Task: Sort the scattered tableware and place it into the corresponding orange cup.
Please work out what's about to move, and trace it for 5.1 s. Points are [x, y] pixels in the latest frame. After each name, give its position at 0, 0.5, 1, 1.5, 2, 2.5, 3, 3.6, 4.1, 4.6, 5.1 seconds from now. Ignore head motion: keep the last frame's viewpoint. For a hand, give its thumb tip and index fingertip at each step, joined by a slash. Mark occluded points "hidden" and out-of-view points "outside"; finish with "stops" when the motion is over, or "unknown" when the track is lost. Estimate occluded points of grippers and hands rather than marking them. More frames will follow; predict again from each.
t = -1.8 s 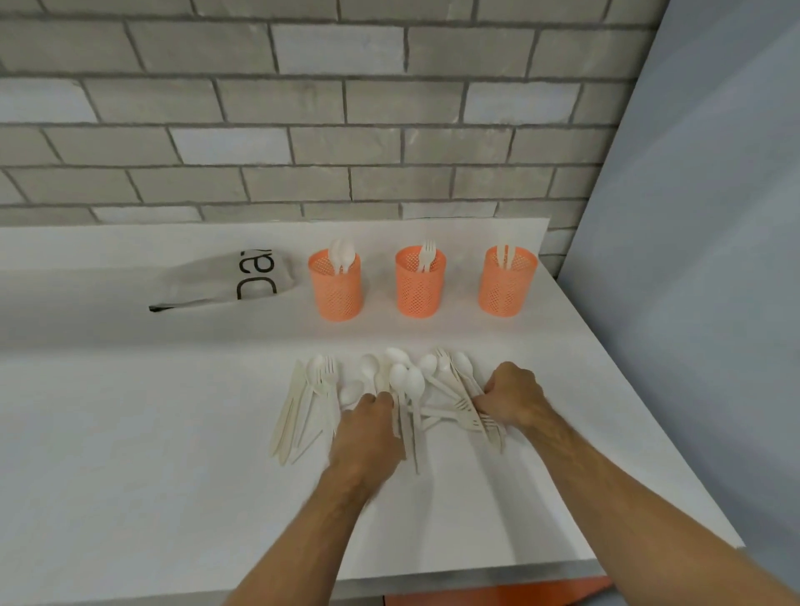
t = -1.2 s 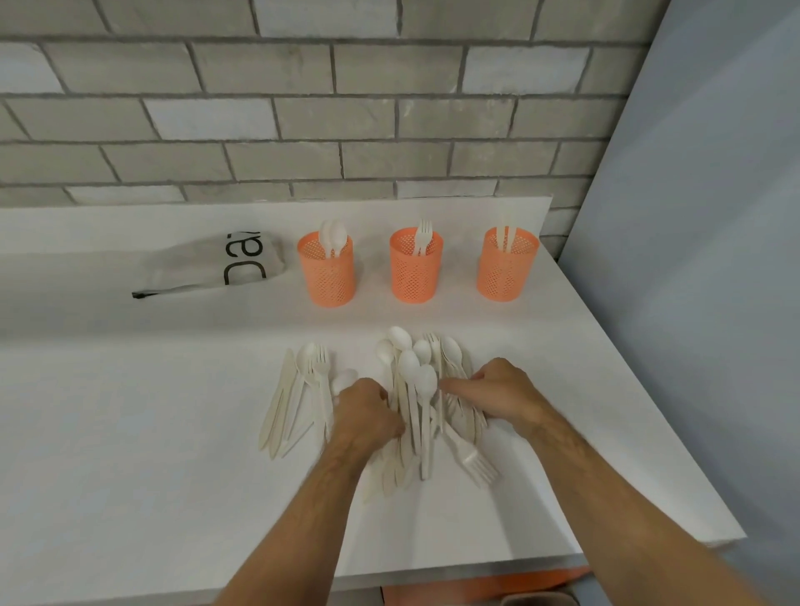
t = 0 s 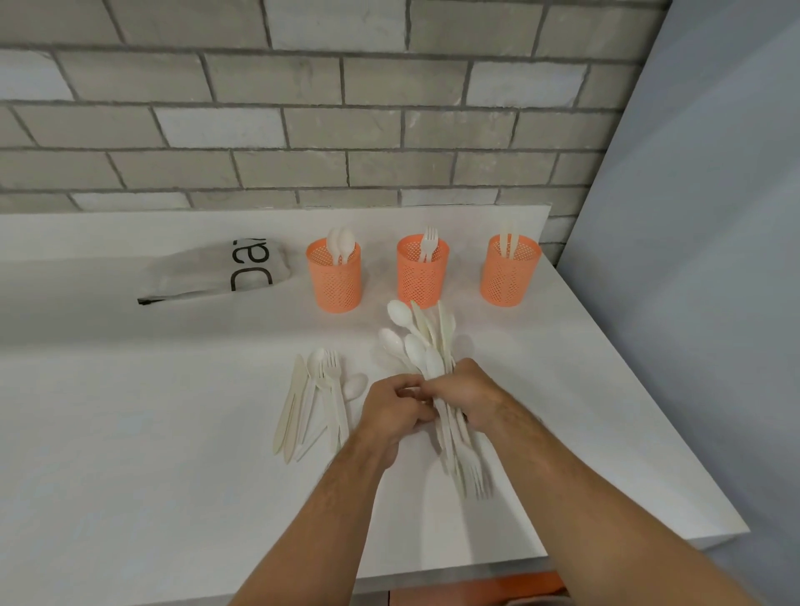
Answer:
large bundle of white plastic cutlery: [438, 387] [428, 357] [422, 335] [423, 338] [413, 326] [385, 320] [373, 327] [359, 311] [364, 306] [340, 305] [352, 302]
white plastic knife: hidden hidden hidden [440, 306] [512, 219] [512, 236] [512, 236] [512, 236] [512, 236] [512, 236] hidden
white plastic fork: [462, 450] [461, 430] [466, 386] [468, 384] [453, 377] [430, 368] [422, 327] [402, 243] [402, 243] [402, 243] hidden
white plastic fork: hidden hidden hidden hidden hidden hidden [425, 376] [397, 370] [400, 367] [445, 285] [419, 237]
left hand: [431, 424]/[436, 394] [450, 340]/[458, 343] [440, 311]/[447, 315] [438, 303]/[449, 311] [431, 299]/[431, 311] [400, 290]/[406, 301] [381, 299]/[391, 308] [381, 292]/[381, 296] [385, 294]/[388, 301] [361, 295]/[363, 292] [378, 302]/[381, 302]
right hand: [409, 398]/[425, 386] [423, 363]/[398, 356] [427, 338]/[437, 325] [442, 318]/[442, 320] [514, 226]/[523, 221] [421, 342]/[420, 341] [418, 325]/[420, 328] [428, 270]/[431, 266] [390, 369]/[392, 368] [466, 289]/[459, 289] [404, 219]/[408, 223]

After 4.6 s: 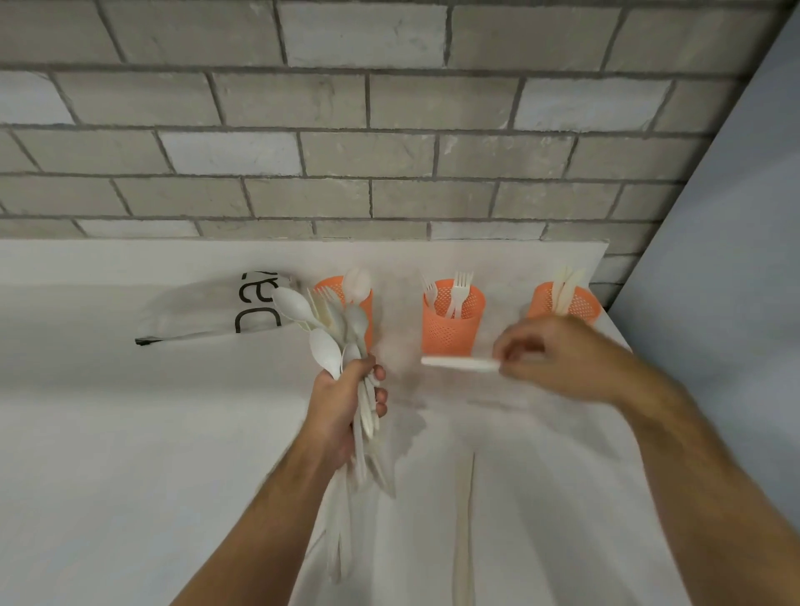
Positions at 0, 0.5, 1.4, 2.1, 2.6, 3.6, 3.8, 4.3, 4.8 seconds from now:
large bundle of white plastic cutlery: [350, 375] [363, 379] [301, 381] [289, 382] [351, 376] [389, 379] [390, 377] [419, 370] [417, 368]
white plastic fork: [481, 365] [450, 296] hidden hidden hidden hidden hidden hidden hidden
white plastic spoon: hidden [390, 353] [359, 236] [332, 293] hidden hidden hidden hidden hidden
white plastic fork: hidden hidden [367, 400] [364, 404] [460, 243] [454, 291] hidden hidden hidden
white plastic knife: hidden hidden [306, 358] [289, 360] [362, 362] [424, 376] [426, 368] [593, 247] [567, 286]
white plastic spoon: hidden hidden hidden hidden hidden [408, 355] [405, 353] [436, 348] [436, 352]
left hand: [376, 363]/[378, 360] [395, 382]/[400, 379] [331, 377]/[331, 382] [324, 373]/[323, 384] [384, 372]/[383, 377] [415, 374]/[433, 372] [417, 371]/[431, 373] [447, 371]/[456, 370] [450, 363]/[464, 366]
right hand: [508, 372]/[500, 373] [433, 274]/[438, 277] [368, 240]/[368, 245] [366, 407]/[377, 395] [463, 253]/[461, 249] [426, 348]/[425, 359] [426, 341]/[425, 353] [584, 242]/[588, 253] [439, 351]/[434, 366]

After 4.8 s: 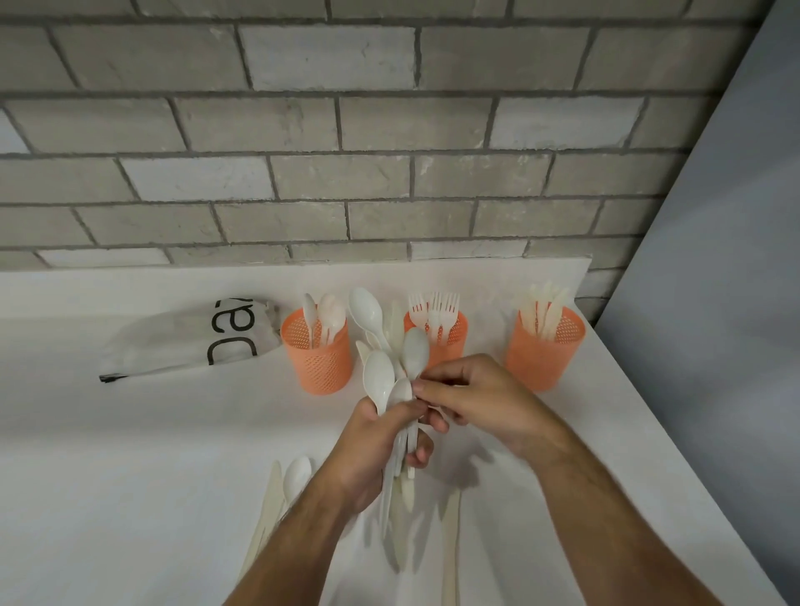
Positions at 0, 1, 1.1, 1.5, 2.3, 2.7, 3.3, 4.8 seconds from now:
large bundle of white plastic cutlery: [394, 406] [292, 424] [279, 422] [267, 428] [319, 435] [274, 438] [311, 435] [267, 419]
white plastic spoon: [414, 387] [364, 278] [334, 273] [303, 319] hidden hidden hidden hidden
white plastic spoon: [378, 335] [280, 359] [267, 360] [251, 361] [372, 321] [315, 305] [305, 322] hidden
pair of white plastic spoons: hidden hidden hidden hidden [321, 438] [273, 443] [313, 432] [313, 294]
left hand: [428, 400]/[443, 403] [330, 430]/[338, 426] [319, 430]/[329, 428] [303, 431]/[315, 428] [356, 415]/[364, 435] [319, 422]/[298, 440] [359, 424]/[347, 429] [278, 376]/[291, 395]
right hand: [417, 387]/[413, 403] [370, 276]/[367, 278] [341, 268]/[342, 269] [329, 300]/[330, 288] [374, 341]/[375, 334] [318, 306]/[326, 296] [325, 399]/[324, 393] [304, 289]/[322, 279]

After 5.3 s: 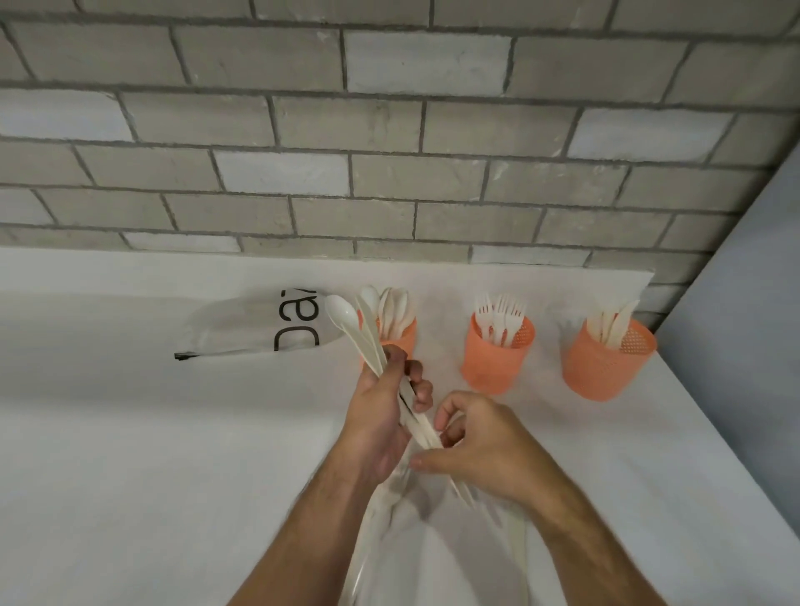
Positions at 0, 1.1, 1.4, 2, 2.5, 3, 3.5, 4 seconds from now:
large bundle of white plastic cutlery: [394, 387] [459, 402] [461, 387] [463, 396] [474, 401] hidden hidden hidden
few white plastic knives: [431, 444] [540, 351] [499, 382] [502, 372] [499, 378] [568, 307] [645, 276] [610, 323]
white plastic spoon: [366, 347] [452, 367] [448, 357] [459, 362] [486, 377] [406, 311] [381, 287] [389, 309]
left hand: [406, 348]/[406, 354] [474, 389]/[486, 396] [474, 370]/[491, 380] [467, 367]/[492, 376] [470, 391]/[496, 395] [408, 340]/[415, 326] [381, 305]/[379, 302] [384, 313]/[373, 297]
right hand: [409, 465]/[434, 435] [530, 346]/[517, 344] [462, 417]/[468, 413] [460, 400]/[460, 400] [463, 408]/[459, 408] [554, 317]/[540, 333] [633, 279]/[619, 287] [634, 284]/[646, 273]

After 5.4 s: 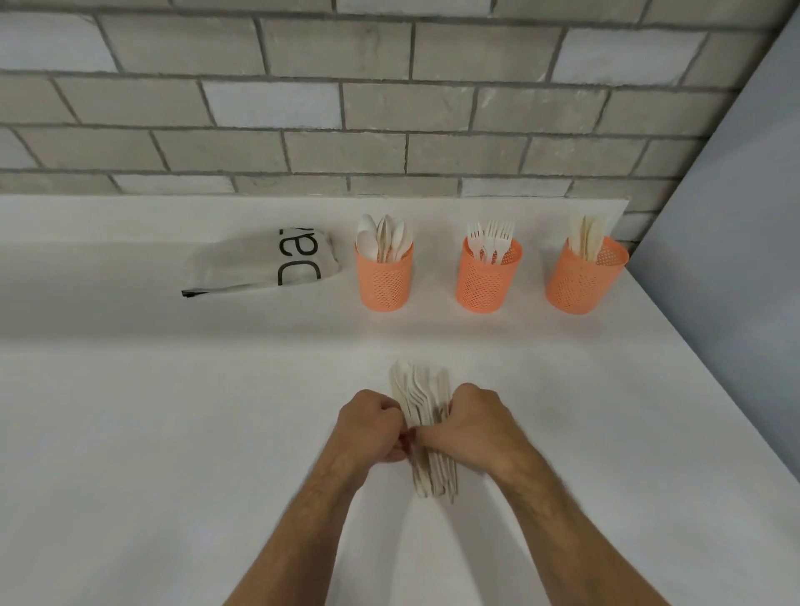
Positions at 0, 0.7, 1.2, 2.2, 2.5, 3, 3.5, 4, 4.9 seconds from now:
small bundle of white plastic cutlery: [426, 431] [419, 373] [428, 357] [472, 296] [490, 270] [491, 271] [457, 264] [459, 264] [504, 265]
few white plastic forks: hidden hidden [445, 365] [467, 328] [473, 312] [480, 319] [506, 264] [497, 250] [497, 250]
pair of white plastic knives: hidden hidden hidden hidden hidden hidden hidden [436, 286] [579, 210]
pair of white plastic spoons: hidden hidden hidden hidden hidden [448, 300] [419, 300] [426, 301] [460, 297]
left hand: [384, 424]/[408, 428] [436, 387]/[460, 400] [448, 360]/[458, 343] [482, 325]/[487, 312] [496, 322]/[488, 292] [476, 302]/[485, 290] [449, 303]/[453, 305] [455, 306]/[463, 306] [485, 305]/[498, 312]
right hand: [408, 435]/[442, 435] [430, 398]/[428, 404] [429, 362]/[426, 377] [470, 314]/[466, 314] [461, 313]/[464, 317] [480, 303]/[473, 301] [505, 249]/[501, 259] [500, 218]/[532, 195] [583, 201]/[577, 209]

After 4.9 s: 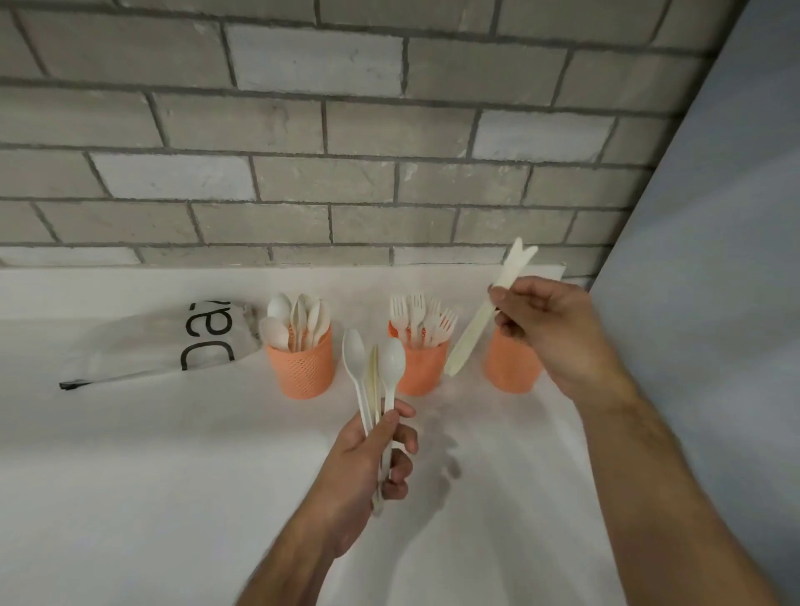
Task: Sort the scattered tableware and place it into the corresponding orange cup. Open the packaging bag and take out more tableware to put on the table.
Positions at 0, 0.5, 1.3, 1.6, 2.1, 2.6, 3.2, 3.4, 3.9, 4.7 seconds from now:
small bundle of white plastic cutlery: [376, 406] [399, 404] [370, 403] [352, 408] hidden hidden hidden hidden hidden hidden
pair of white plastic knives: [490, 306] [528, 319] [518, 318] hidden hidden hidden hidden hidden hidden hidden
pair of white plastic spoons: [375, 394] [398, 386] [373, 396] [361, 394] [312, 289] [320, 318] stops
white plastic knife: [375, 400] [398, 398] [360, 411] [346, 415] [270, 430] [319, 412] [507, 321] [559, 273] [540, 318] hidden
left hand: [395, 412]/[412, 418] [423, 413]/[443, 411] [400, 433]/[397, 407] [394, 458]/[371, 431] [283, 445]/[284, 465] [327, 459]/[332, 455] [416, 456]/[412, 419] [413, 482]/[405, 430] [415, 485]/[410, 435] [122, 419]/[132, 395]
right hand: [498, 293]/[493, 301] [528, 300]/[528, 295] [355, 410]/[368, 428] [347, 401]/[360, 416] [299, 295]/[312, 305] [323, 414]/[315, 422] [505, 321]/[515, 317] [560, 268]/[564, 265] [568, 297]/[564, 287] [214, 387]/[188, 368]

